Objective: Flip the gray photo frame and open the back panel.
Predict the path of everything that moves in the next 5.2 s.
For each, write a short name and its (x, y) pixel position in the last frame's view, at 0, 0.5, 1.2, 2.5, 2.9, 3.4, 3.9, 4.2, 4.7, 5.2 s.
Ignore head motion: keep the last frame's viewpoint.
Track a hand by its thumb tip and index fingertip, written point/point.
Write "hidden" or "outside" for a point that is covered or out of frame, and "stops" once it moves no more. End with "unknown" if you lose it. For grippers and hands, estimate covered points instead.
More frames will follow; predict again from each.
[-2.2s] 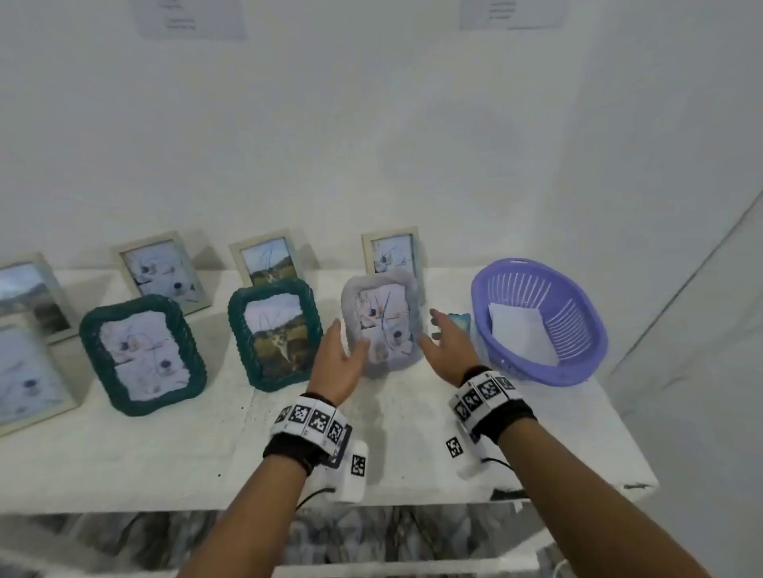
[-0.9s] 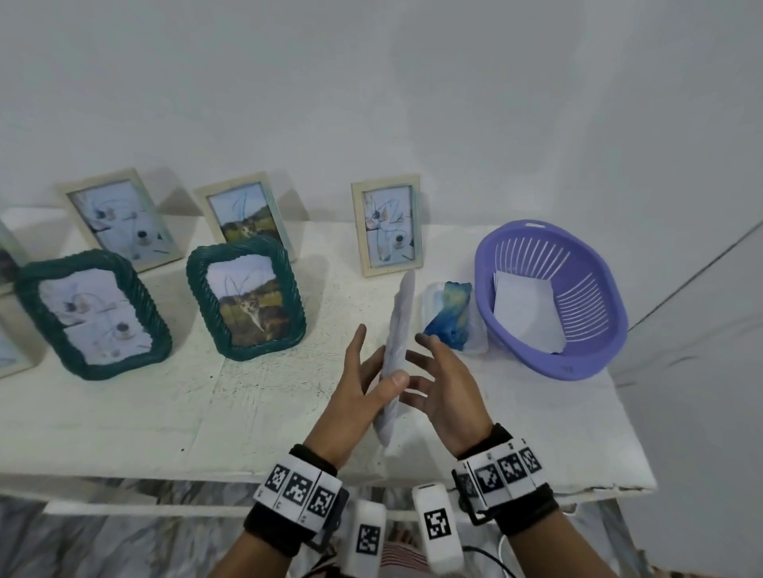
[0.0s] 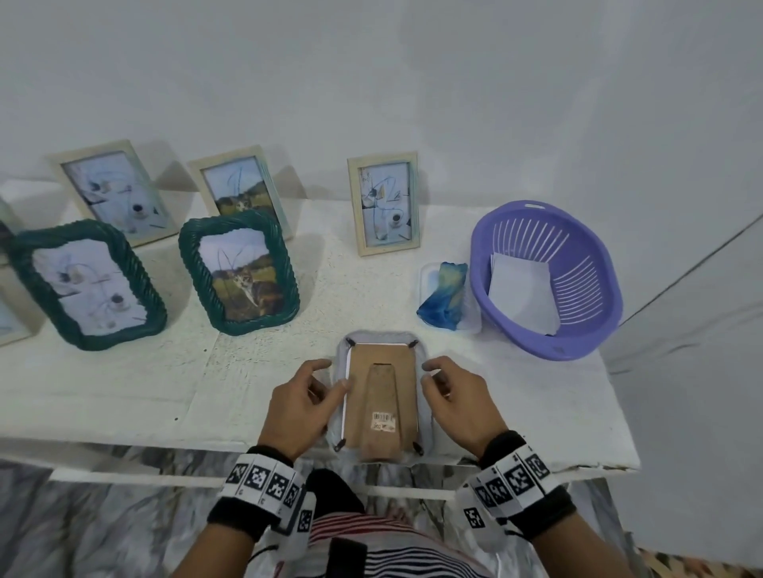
brown cardboard back panel: (381, 399) (385, 399) (385, 400) (385, 401) (384, 401) (383, 399) (380, 396) (399, 386) (471, 395) (476, 406)
left hand: (346, 382)/(334, 367) (374, 382)/(346, 345) (372, 382)/(359, 336) (373, 396)/(342, 341) (372, 395)/(342, 341) (351, 438)/(338, 361) (343, 428)/(346, 379) stops
right hand: (424, 377)/(420, 370) (420, 378)/(415, 347) (399, 400)/(400, 360) (449, 442)/(421, 448) (423, 437)/(401, 406) (377, 421)/(395, 416) (365, 422)/(385, 387) (413, 403)/(407, 369) (491, 415)/(479, 379) (435, 420)/(448, 413)

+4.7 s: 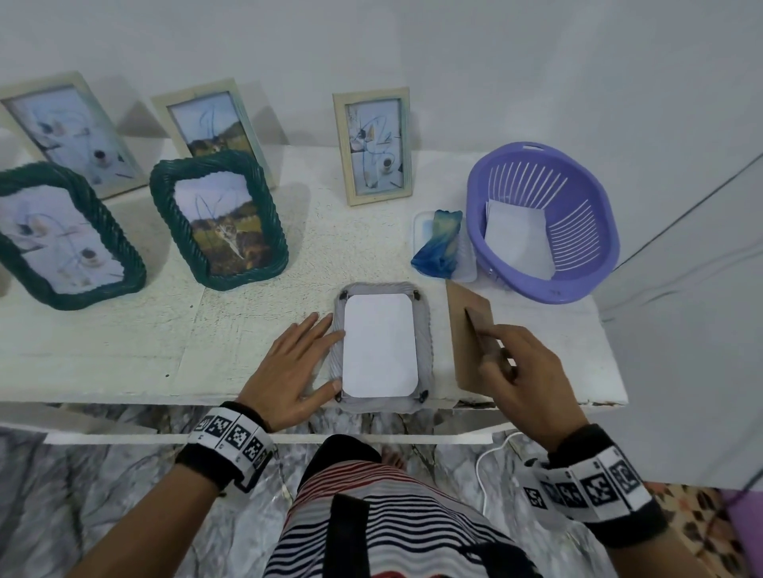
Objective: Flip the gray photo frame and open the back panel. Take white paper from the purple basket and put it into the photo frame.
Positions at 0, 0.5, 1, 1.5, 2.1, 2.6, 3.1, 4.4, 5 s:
printed still-life photo: (380, 346) (380, 346) (378, 344) (382, 329) (444, 304) (504, 329) (521, 326) (521, 306) (521, 306)
left hand: (341, 377)/(341, 329) (341, 377)/(341, 330) (342, 376)/(340, 328) (345, 375)/(342, 325) (345, 378)/(342, 327) (356, 333)/(358, 299) (479, 273)/(491, 244) (492, 271)/(485, 254) (494, 271)/(489, 253)
right hand: (490, 357)/(477, 323) (433, 366)/(445, 359) (379, 399)/(389, 380) (390, 375)/(383, 369) (471, 350)/(452, 312) (526, 372)/(513, 347) (527, 379)/(527, 365) (566, 245)/(564, 238) (519, 219)/(525, 204)

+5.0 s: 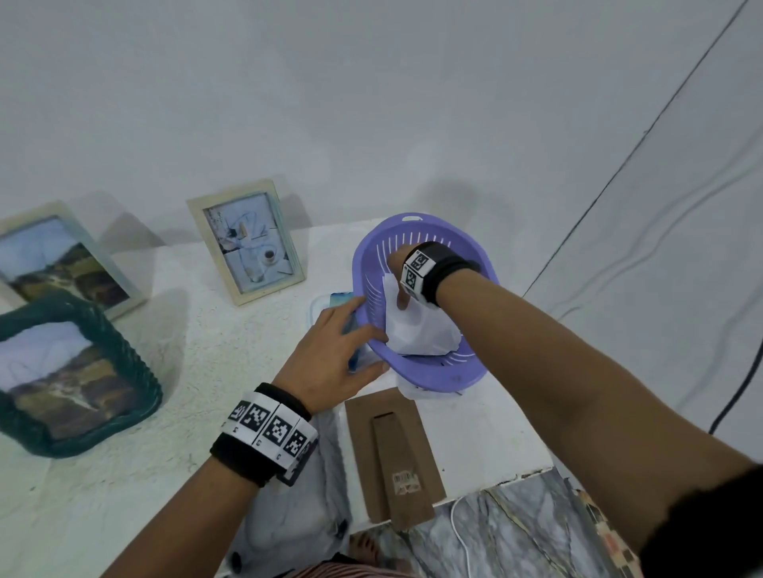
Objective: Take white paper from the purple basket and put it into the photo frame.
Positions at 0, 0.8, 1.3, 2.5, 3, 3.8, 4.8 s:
gray photo frame: (292, 501) (292, 501) (292, 501) (292, 501) (292, 501) (275, 489) (269, 487)
brown cardboard back panel: (395, 455) (395, 455) (395, 455) (395, 455) (395, 455) (387, 466) (272, 486)
white paper with a cat photo on its front: (417, 322) (396, 280) (279, 410) (285, 474) (281, 476) (284, 475) hidden
left hand: (389, 366)/(384, 341) (338, 295)/(340, 273) (232, 424)/(234, 417) (246, 479)/(244, 459) (233, 473)/(231, 455) (223, 501)/(233, 462) (226, 497)/(238, 467)
right hand: (413, 290)/(414, 275) (403, 220)/(381, 204) (318, 405)/(318, 365) (313, 468)/(306, 451) (319, 461)/(317, 446) (378, 471)/(411, 459) (251, 493)/(300, 431)

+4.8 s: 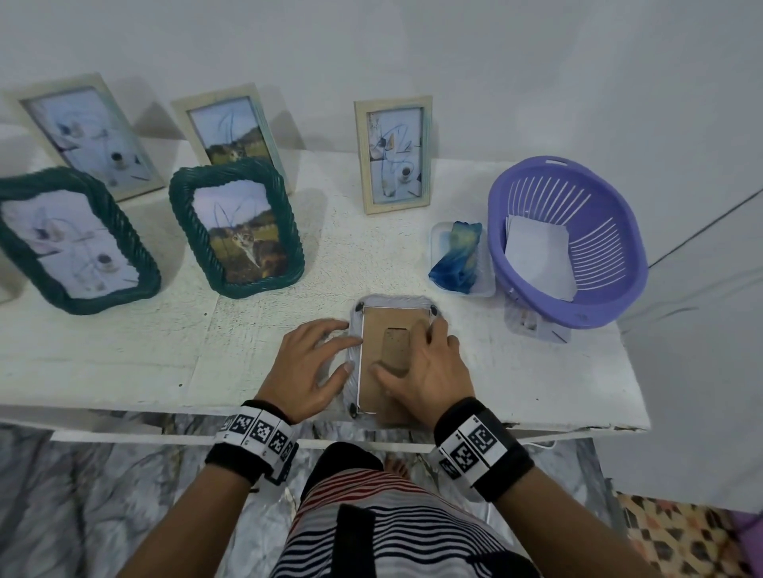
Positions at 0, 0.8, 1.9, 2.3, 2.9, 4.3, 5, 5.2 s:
gray photo frame: (393, 360) (407, 367) (395, 374) (390, 376) (391, 384) (386, 373) (382, 367) (382, 367)
brown cardboard back panel: (393, 361) (414, 375) (396, 384) (389, 387) (387, 399) (380, 382) (375, 373) (375, 372)
left hand: (350, 361)/(359, 343) (367, 388)/(378, 356) (371, 393)/(378, 355) (375, 397)/(379, 357) (373, 396)/(380, 356) (381, 361)/(385, 327) (380, 351)/(379, 320) (375, 335)/(360, 304)
right hand: (374, 362)/(415, 329) (442, 391)/(435, 382) (440, 418)/(442, 415) (440, 417)/(440, 421) (408, 428)/(410, 402) (438, 332)/(439, 315) (411, 356)/(417, 321) (407, 362)/(417, 326)

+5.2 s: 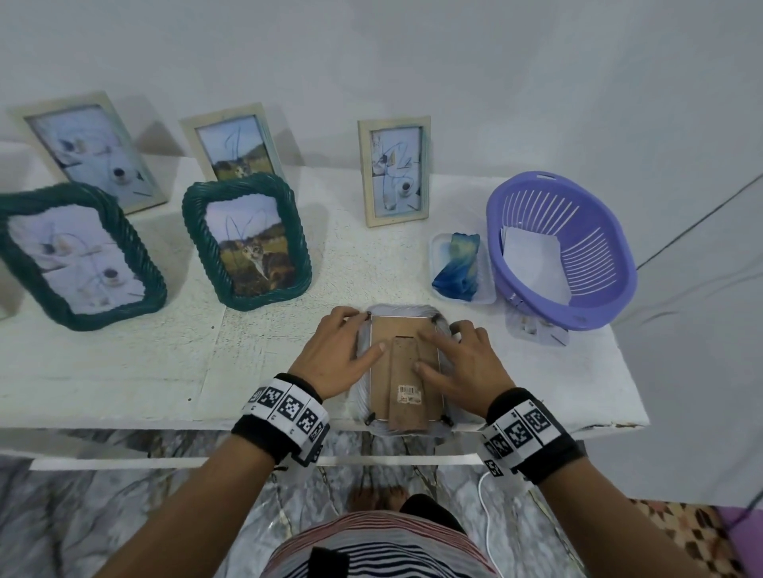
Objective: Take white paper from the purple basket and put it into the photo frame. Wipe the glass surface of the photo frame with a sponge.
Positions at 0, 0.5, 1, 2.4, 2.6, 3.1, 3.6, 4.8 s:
gray photo frame: (404, 369) (402, 372) (401, 372) (384, 371) stops
blue-green sponge: (458, 268) (458, 268) (458, 268) (457, 259) (459, 252) (413, 268) (388, 323) (395, 344)
left hand: (386, 342)/(367, 313) (389, 327)/(376, 316) (357, 313)/(358, 313) (351, 373)/(354, 337) (348, 373)/(353, 336) (340, 370)/(351, 337) (336, 376)/(348, 344) (344, 378)/(350, 347)
right hand: (416, 368)/(423, 333) (417, 369)/(421, 333) (411, 367)/(413, 347) (433, 282)/(439, 259) (436, 266)/(449, 249) (422, 290)/(409, 261) (403, 342)/(392, 332) (410, 360)/(396, 349)

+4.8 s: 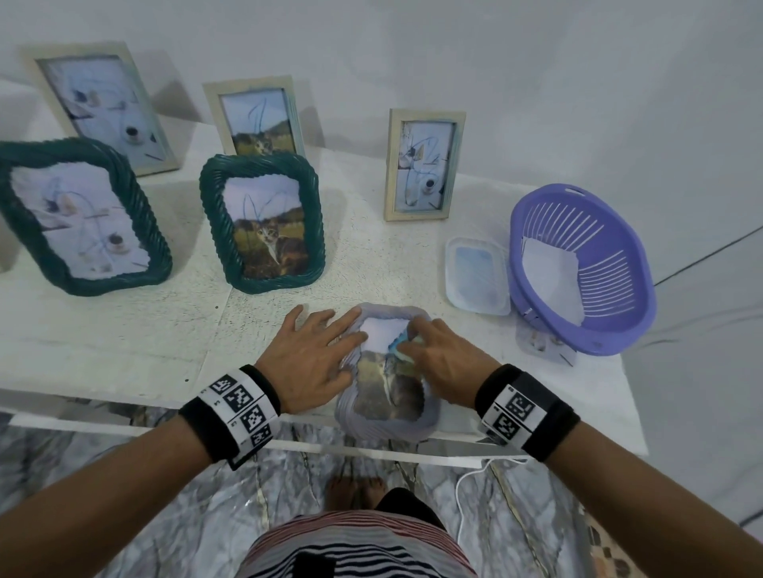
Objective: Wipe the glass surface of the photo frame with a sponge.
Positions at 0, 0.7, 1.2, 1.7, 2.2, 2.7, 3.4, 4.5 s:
blue-green sponge: (401, 344) (384, 343) (384, 377) (397, 381) (387, 355) (407, 364) (416, 389) (464, 263)
right hand: (416, 364)/(403, 351) (405, 367)/(387, 360) (404, 407)/(385, 390) (414, 399)/(395, 391) (414, 383)/(392, 367) (430, 383)/(410, 376) (440, 404)/(417, 407) (466, 271)/(462, 254)

